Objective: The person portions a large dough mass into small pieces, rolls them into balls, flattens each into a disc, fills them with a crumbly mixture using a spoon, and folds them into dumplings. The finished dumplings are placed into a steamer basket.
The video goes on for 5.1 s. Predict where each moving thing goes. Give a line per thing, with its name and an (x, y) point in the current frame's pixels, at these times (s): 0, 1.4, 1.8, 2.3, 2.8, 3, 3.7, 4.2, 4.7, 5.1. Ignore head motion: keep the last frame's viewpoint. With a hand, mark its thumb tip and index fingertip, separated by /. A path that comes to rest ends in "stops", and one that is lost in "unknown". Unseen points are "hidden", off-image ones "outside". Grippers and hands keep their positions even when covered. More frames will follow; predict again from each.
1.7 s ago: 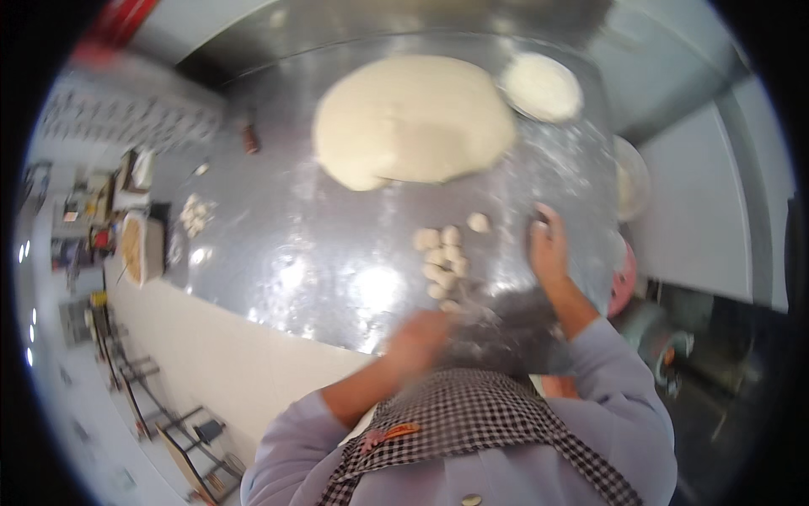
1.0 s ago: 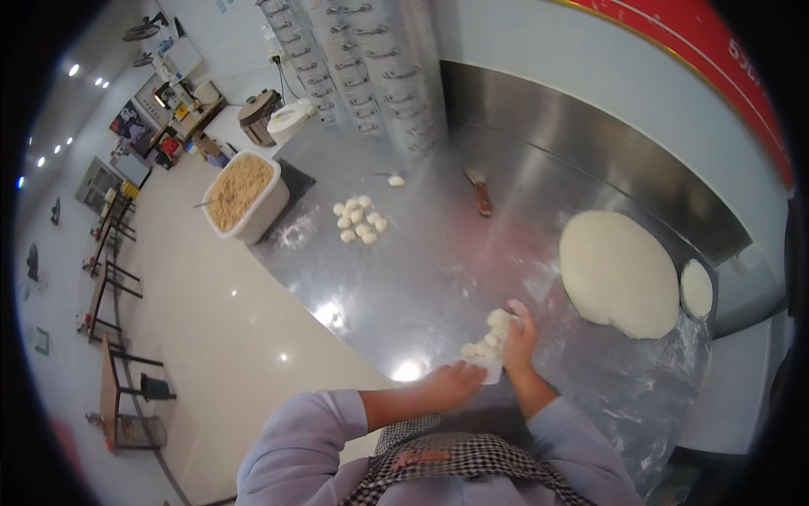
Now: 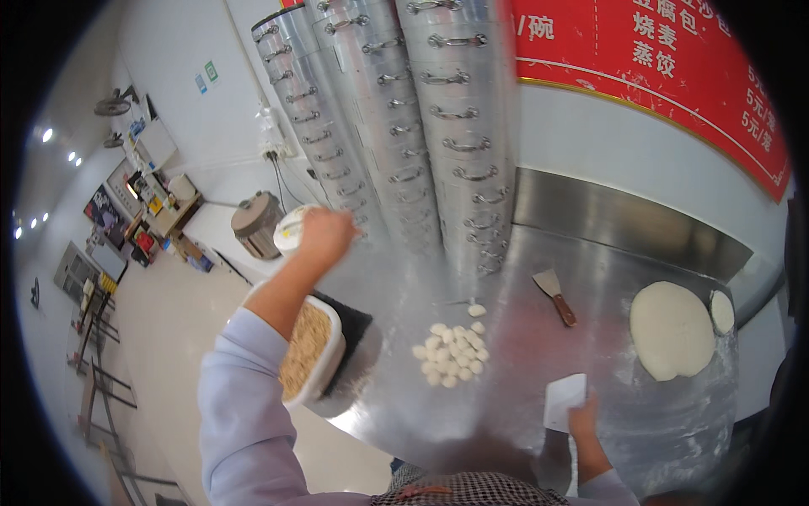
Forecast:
round metal steamer basket with white liner: (283, 30) (253, 54) (340, 227) (364, 269) stops
metal fork: (256, 361) (256, 361) (256, 361) (256, 361) (256, 361) (256, 361) (256, 361) (258, 355) (270, 339) (269, 370)
small dough piece: hidden hidden hidden (436, 376) (397, 368) (363, 391) (308, 382) (302, 375) (322, 342) (301, 356)
left hand: (352, 231)/(342, 229) (228, 95)/(237, 89) (298, 250)/(305, 253) (374, 289)/(379, 287) (298, 358)/(301, 351) (282, 372)/(285, 364) (299, 390)/(305, 387) (261, 375)/(261, 365) (258, 360)/(267, 335) (256, 379)/(265, 375)
right hand: (577, 410)/(591, 389) (538, 492)/(556, 484) (498, 407)/(507, 401) (439, 377)/(440, 368) (397, 372)/(394, 367) (360, 391)/(362, 385) (311, 381)/(314, 372) (300, 373)/(297, 369) (321, 337)/(319, 335) (298, 364)/(297, 348)

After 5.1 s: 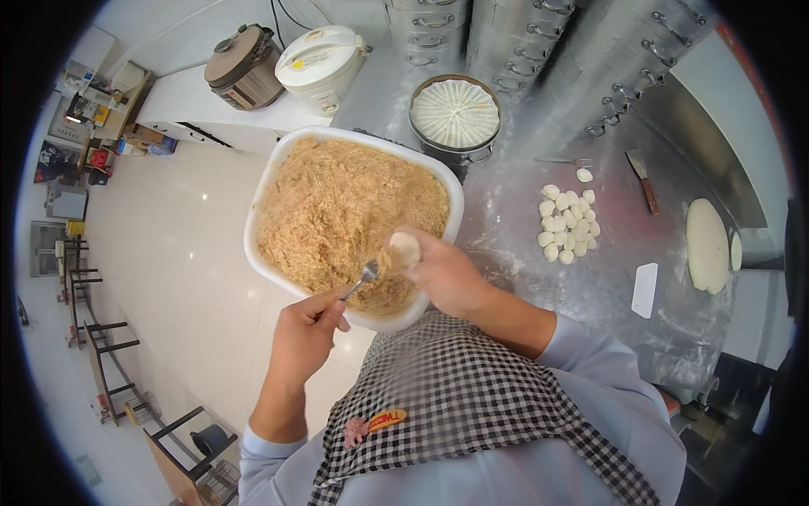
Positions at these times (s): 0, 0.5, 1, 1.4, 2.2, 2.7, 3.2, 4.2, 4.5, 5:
metal fork: (355, 285) (377, 284) (354, 288) (350, 262) (365, 252) stops
small dough piece: (403, 249) (405, 250) (411, 247) (414, 244) (405, 283) (407, 275) (411, 266) (414, 261) (414, 267) (414, 268)
left hand: (340, 307)/(347, 293) (349, 304)/(358, 292) (331, 311)/(334, 293) (335, 289)/(336, 277) (384, 284)/(385, 280) (390, 286)/(388, 277) (387, 280)/(387, 271) (387, 278)/(387, 264) (389, 280)/(392, 269) (393, 280)/(397, 265)
right hand: (403, 263)/(389, 236) (412, 262)/(400, 234) (417, 241)/(399, 230) (424, 235)/(402, 225) (402, 285)/(391, 264) (406, 283)/(385, 245) (404, 279)/(386, 252) (404, 273)/(380, 248) (408, 270)/(384, 242) (407, 276)/(381, 254)

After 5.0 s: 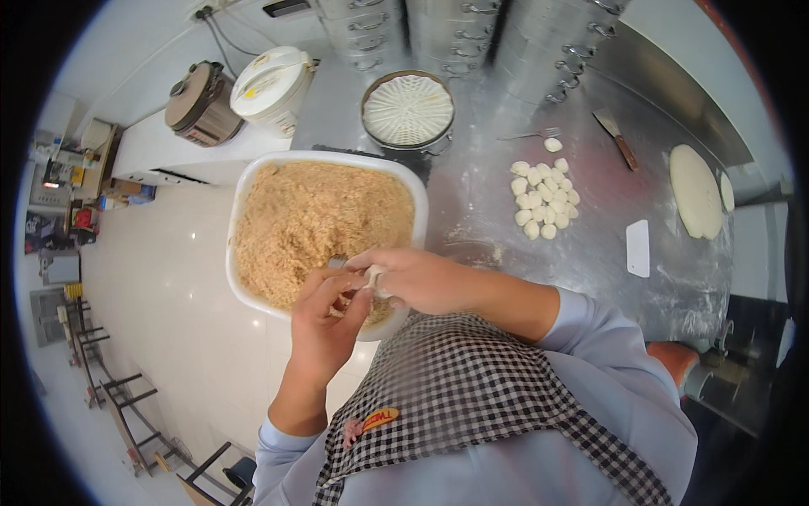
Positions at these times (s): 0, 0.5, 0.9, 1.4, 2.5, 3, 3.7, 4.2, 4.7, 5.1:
metal fork: (335, 264) (335, 264) (335, 264) (335, 264) (335, 264) (335, 264) (335, 264) (308, 264) (339, 307) (345, 299)
small dough piece: (375, 278) (375, 277) (376, 265) (384, 256) (415, 96) (412, 105) stops
small dough piece: (552, 144) (552, 144) (552, 144) (552, 144) (549, 152) (511, 159) (393, 294) (393, 255) (366, 270) (366, 266)
left hand: (366, 292)/(365, 276) (367, 292)/(365, 276) (361, 278)/(358, 255) (372, 269)/(375, 242) (408, 99)/(411, 90) (412, 115)/(413, 104) (344, 322)/(334, 302) (307, 312)/(304, 273) (322, 330)/(331, 317) (318, 330)/(329, 318)
right hand: (379, 285)/(351, 267) (375, 284)/(347, 253) (364, 227)/(357, 265) (365, 215)/(349, 249) (552, 153)/(561, 152) (513, 159)/(515, 154) (396, 289)/(383, 285) (394, 249)/(379, 245) (373, 288)/(352, 264) (373, 275)/(356, 252)

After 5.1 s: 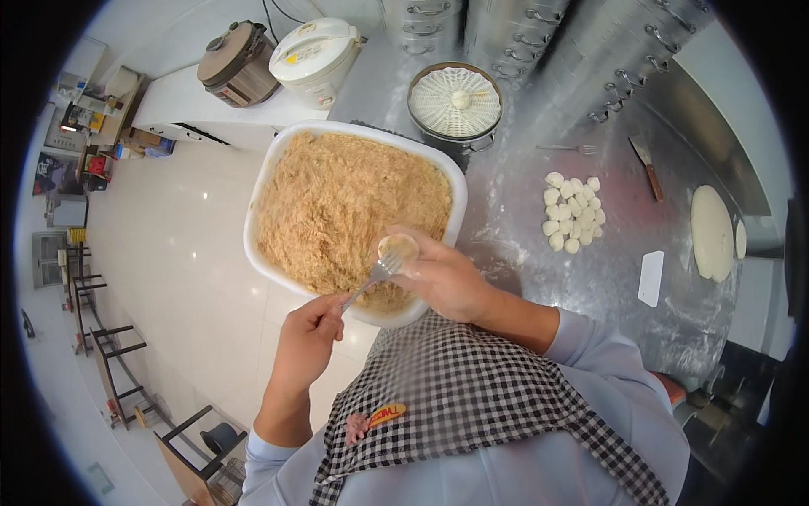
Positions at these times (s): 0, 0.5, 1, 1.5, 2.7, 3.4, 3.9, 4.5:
metal fork: (370, 281) (376, 272) (353, 254) (366, 246) stops
small dough piece: (398, 250) (401, 242) (411, 239) (403, 261) (410, 258) (415, 261) stops
left hand: (336, 309)/(348, 298) (342, 300)/(357, 296) (342, 287)/(344, 261) (383, 268)/(385, 263) (399, 272)/(400, 259) (399, 275)/(400, 257) (396, 274)/(396, 260) (401, 268)/(400, 254)
right hand: (403, 261)/(388, 235) (413, 244)/(387, 224) (422, 235)/(400, 223) (405, 262)/(389, 250) (412, 268)/(393, 213) (409, 266)/(386, 222) (413, 267)/(384, 223) (413, 263)/(384, 248)

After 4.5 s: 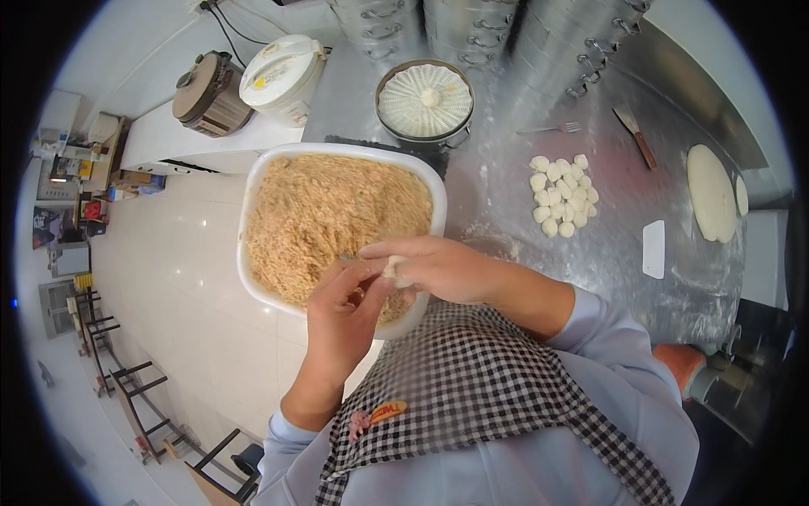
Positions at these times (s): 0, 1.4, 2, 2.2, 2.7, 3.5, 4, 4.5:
metal fork: (345, 259) (345, 259) (345, 259) (345, 259) (345, 259) (345, 259) (345, 259) (312, 227)
small dough piece: (398, 271) (395, 264) (422, 253) (415, 165) (390, 111) (398, 107) stops
small dough piece: hidden (541, 163) (541, 163) (541, 163) (535, 158) (462, 248) (400, 314) (418, 250)
left hand: (385, 283)/(383, 270) (381, 276)/(381, 258) (408, 243)/(419, 219) (405, 152)/(406, 130) (384, 105)/(383, 92) (464, 264)/(463, 236) (378, 320)/(370, 310) (311, 282)/(310, 239)
right hand: (396, 276)/(368, 264) (376, 222)/(365, 265) (418, 208)/(403, 239) (496, 173)/(501, 160) (529, 169)/(528, 160) (462, 247)/(457, 242) (406, 307)/(394, 300) (411, 247)/(399, 244)

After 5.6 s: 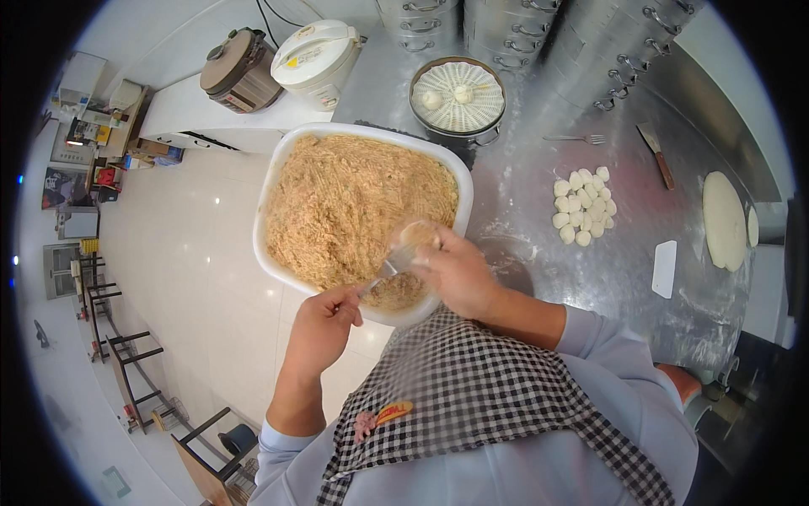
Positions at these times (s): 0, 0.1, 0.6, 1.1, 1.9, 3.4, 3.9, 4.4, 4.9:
metal fork: (382, 275) (339, 262) (368, 278) (354, 249) (347, 266) stops
small dough piece: (418, 238) (433, 221) (402, 245) (416, 240) (411, 264) (419, 259) (422, 259) (427, 248) (433, 241)
left hand: (352, 296)/(360, 282) (339, 287)/(345, 259) (342, 307)/(352, 297) (353, 273)/(355, 258) (393, 270)/(395, 260) (401, 276)/(401, 263) (407, 270)/(410, 263) (398, 262)/(400, 242) (406, 260)/(410, 236)
right hand: (418, 245)/(407, 223) (423, 233)/(415, 212) (415, 231)/(391, 225) (421, 233)/(400, 221) (413, 265)/(393, 245) (417, 272)/(388, 243) (412, 270)/(386, 260) (408, 213)/(395, 256) (407, 205)/(388, 245)

